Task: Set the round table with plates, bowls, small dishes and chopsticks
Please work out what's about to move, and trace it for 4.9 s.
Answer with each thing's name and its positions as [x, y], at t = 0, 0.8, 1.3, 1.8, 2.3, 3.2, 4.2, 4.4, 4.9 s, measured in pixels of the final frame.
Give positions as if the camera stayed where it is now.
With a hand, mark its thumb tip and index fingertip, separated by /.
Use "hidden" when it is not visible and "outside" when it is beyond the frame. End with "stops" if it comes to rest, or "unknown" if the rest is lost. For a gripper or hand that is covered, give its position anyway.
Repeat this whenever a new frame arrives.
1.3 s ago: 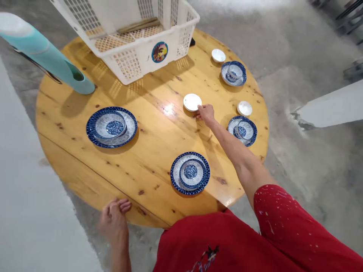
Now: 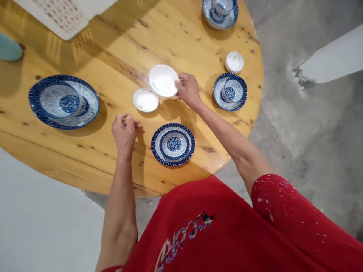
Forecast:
small white dish: [164, 80] [206, 129] [202, 129] [200, 128] [200, 130] [198, 133] stops
small white dish: [146, 100] [146, 100] [146, 100] [146, 100] [146, 100] [146, 100] [146, 103] [146, 103] [124, 127]
left hand: [132, 118]/[133, 118] [155, 150]/[153, 158] [153, 150]/[151, 158] [152, 150]/[152, 158] [136, 160]/[141, 159] [122, 174]/[128, 171] [134, 207]/[139, 200] [136, 205]/[140, 200] [106, 168]/[115, 166]
right hand: [177, 84]/[174, 86] [214, 131]/[212, 129] [209, 130]/[206, 128] [207, 130]/[203, 127] [208, 131]/[204, 127] [216, 132]/[216, 128] unknown

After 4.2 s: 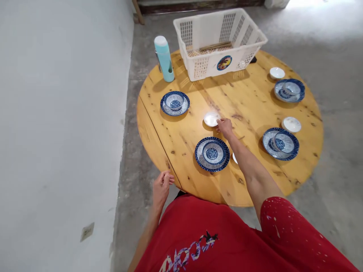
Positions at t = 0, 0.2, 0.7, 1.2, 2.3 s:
small white dish: [211, 119] [211, 119] [192, 124] [181, 124] [183, 123]
left hand: [169, 173]/[171, 172] [170, 173]/[172, 174] [171, 139]/[173, 142] [174, 125]/[173, 129] [166, 125]/[166, 130]

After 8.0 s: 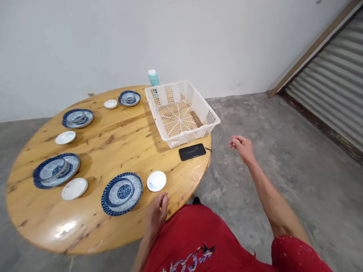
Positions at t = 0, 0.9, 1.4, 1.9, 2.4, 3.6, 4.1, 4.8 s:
bundle of wooden chopsticks: [196, 119] [197, 119] [197, 120] [195, 122] [194, 123] [188, 113] [179, 156] [165, 157]
left hand: [167, 197]/[168, 196] [155, 192]/[155, 195] [157, 188]/[157, 192] [157, 187]/[157, 191] [156, 191]/[157, 193] [160, 182]/[162, 181] [180, 166]/[178, 160] [178, 168]/[180, 173]
right hand: [233, 140]/[231, 139] [195, 122]/[196, 121] [192, 123]/[193, 120] unknown

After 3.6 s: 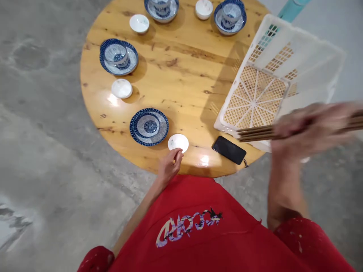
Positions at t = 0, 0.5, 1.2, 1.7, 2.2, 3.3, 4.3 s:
bundle of wooden chopsticks: [303, 127] [218, 148] [207, 142] [177, 138] [169, 141] [146, 142] [123, 159]
pair of wooden chopsticks: hidden hidden hidden hidden [177, 135] [210, 164] [179, 144]
left hand: [180, 154]/[182, 152] [208, 155]/[211, 148] [207, 164]/[203, 167] [178, 154]/[179, 159] [169, 158]/[173, 160] [156, 166]/[158, 166] [142, 180]/[144, 179]
right hand: [272, 117]/[254, 121] [210, 143]/[208, 148] [198, 133]/[202, 145] [176, 139]/[181, 146] [170, 144]/[175, 153] [204, 166]/[202, 162] [176, 147]/[177, 149]

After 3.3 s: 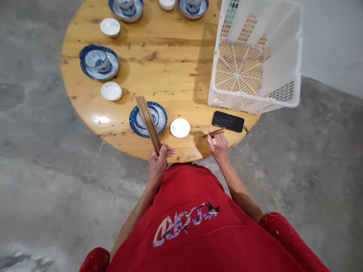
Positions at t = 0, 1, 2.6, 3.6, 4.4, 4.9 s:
bundle of wooden chopsticks: [150, 128] [134, 150] [101, 142] [103, 141] [102, 142] [100, 143]
pair of wooden chopsticks: [214, 133] [180, 126] [179, 128] hidden [179, 129] [178, 130]
left hand: [165, 145]/[168, 147] [157, 162]/[158, 162] [123, 157]/[129, 157] stops
right hand: [209, 136]/[207, 134] [179, 130]/[180, 131] [178, 127]/[180, 132] unknown

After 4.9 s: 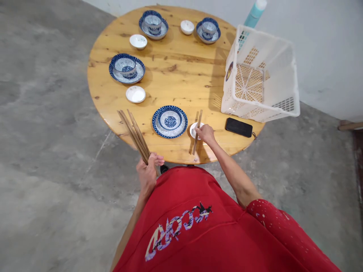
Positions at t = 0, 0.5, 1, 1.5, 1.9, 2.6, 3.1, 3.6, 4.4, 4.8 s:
bundle of wooden chopsticks: [136, 138] [155, 140] [144, 146] [60, 168] [45, 184] [5, 114] [3, 84] outside [6, 51] [7, 52]
pair of wooden chopsticks: hidden hidden [147, 138] [129, 110] [131, 122] [134, 107] [121, 97] [128, 93] stops
left hand: [154, 153]/[156, 155] [164, 152]/[167, 154] [153, 158]/[160, 159] [90, 171]/[103, 170] [76, 184]/[89, 183] [42, 127]/[57, 133] [30, 100]/[42, 108] [6, 70]/[16, 77] [19, 69]/[30, 76] [19, 70]/[29, 78]
right hand: [196, 129]/[198, 134] [183, 129]/[182, 133] [138, 142]/[153, 146] [122, 116]/[127, 118] [127, 124]/[130, 127] [130, 112]/[133, 118] [119, 95]/[122, 102] [130, 95]/[126, 93] stops

